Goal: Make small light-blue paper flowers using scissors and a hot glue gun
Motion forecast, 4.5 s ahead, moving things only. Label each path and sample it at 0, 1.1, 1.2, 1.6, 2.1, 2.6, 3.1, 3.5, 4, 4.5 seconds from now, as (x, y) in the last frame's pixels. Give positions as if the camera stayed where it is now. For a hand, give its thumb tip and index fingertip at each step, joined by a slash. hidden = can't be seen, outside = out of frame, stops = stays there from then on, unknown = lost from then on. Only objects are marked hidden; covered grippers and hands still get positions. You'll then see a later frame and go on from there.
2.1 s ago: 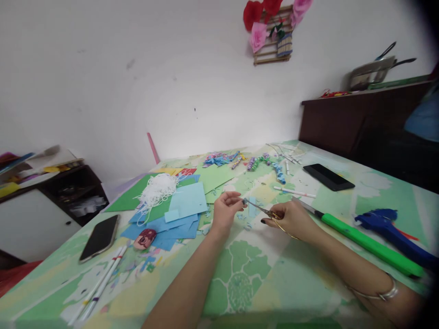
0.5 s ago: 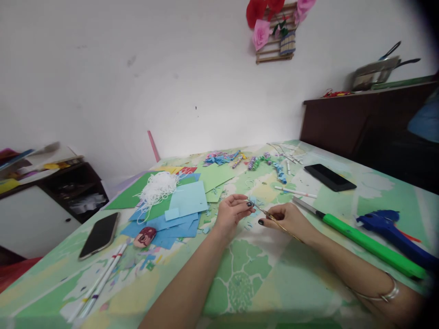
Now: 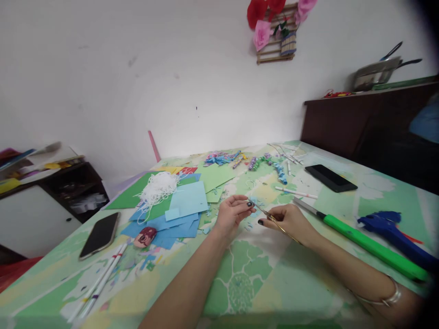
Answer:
gold-handled scissors: (270, 218) (271, 217) (271, 217) (271, 216) (270, 216) (272, 215) (279, 204) (275, 198) stops
small light-blue paper flower cutout: (251, 204) (250, 204) (250, 204) (249, 203) (248, 202) (248, 204) (252, 206) (262, 212) stops
left hand: (252, 204)/(248, 199) (252, 207)/(247, 200) (252, 206)/(246, 200) (252, 205)/(245, 199) (250, 204)/(245, 198) (249, 203)/(244, 198) (252, 206)/(246, 200) (261, 210)/(254, 206) (262, 211)/(255, 210) (263, 211)/(256, 210)
right hand: (261, 222)/(277, 227) (261, 221)/(279, 227) (261, 221)/(279, 227) (262, 222)/(278, 227) (262, 222)/(278, 227) (263, 218)/(280, 225) (282, 207)/(283, 213) (265, 213)/(264, 213) stops

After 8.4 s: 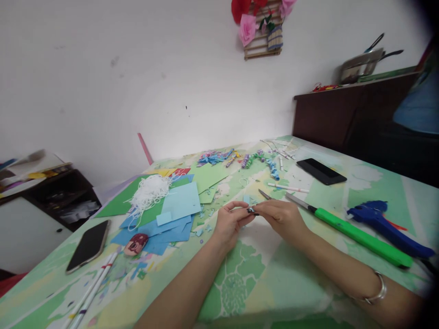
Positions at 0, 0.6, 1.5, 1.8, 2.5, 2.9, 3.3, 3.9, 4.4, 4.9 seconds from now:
small light-blue paper flower cutout: (252, 208) (251, 211) (253, 211) (247, 209) (247, 209) (204, 218) (194, 233) (214, 245) (253, 263) (254, 267)
left hand: (251, 209)/(247, 206) (252, 208)/(246, 208) (251, 209)/(247, 206) (246, 207)/(244, 204) (247, 211)/(245, 203) (205, 219)/(203, 214) (190, 233)/(190, 231) (209, 249)/(206, 242) (250, 265)/(248, 261) (253, 272)/(254, 265)
right hand: (260, 210)/(252, 210) (256, 213)/(252, 210) (258, 210)/(254, 211) (257, 210)/(255, 211) (258, 206)/(256, 209) (260, 211)/(256, 211) (219, 226)/(215, 225) (222, 239)/(220, 238) (258, 266)/(262, 260) (260, 269)/(256, 260)

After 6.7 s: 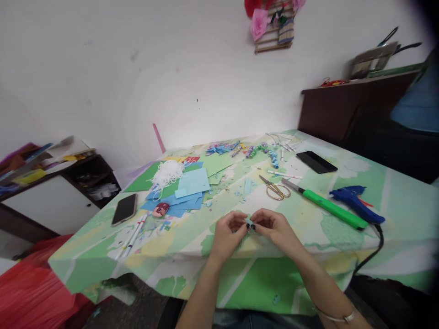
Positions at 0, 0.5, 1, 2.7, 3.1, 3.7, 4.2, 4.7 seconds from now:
small light-blue paper flower cutout: (249, 222) (250, 221) (249, 222) hidden hidden (235, 203) stops
left hand: (250, 226)/(248, 218) (248, 224)/(246, 219) (247, 224)/(247, 221) (207, 207)/(208, 205) (218, 198)/(217, 197) (235, 201)/(233, 198) stops

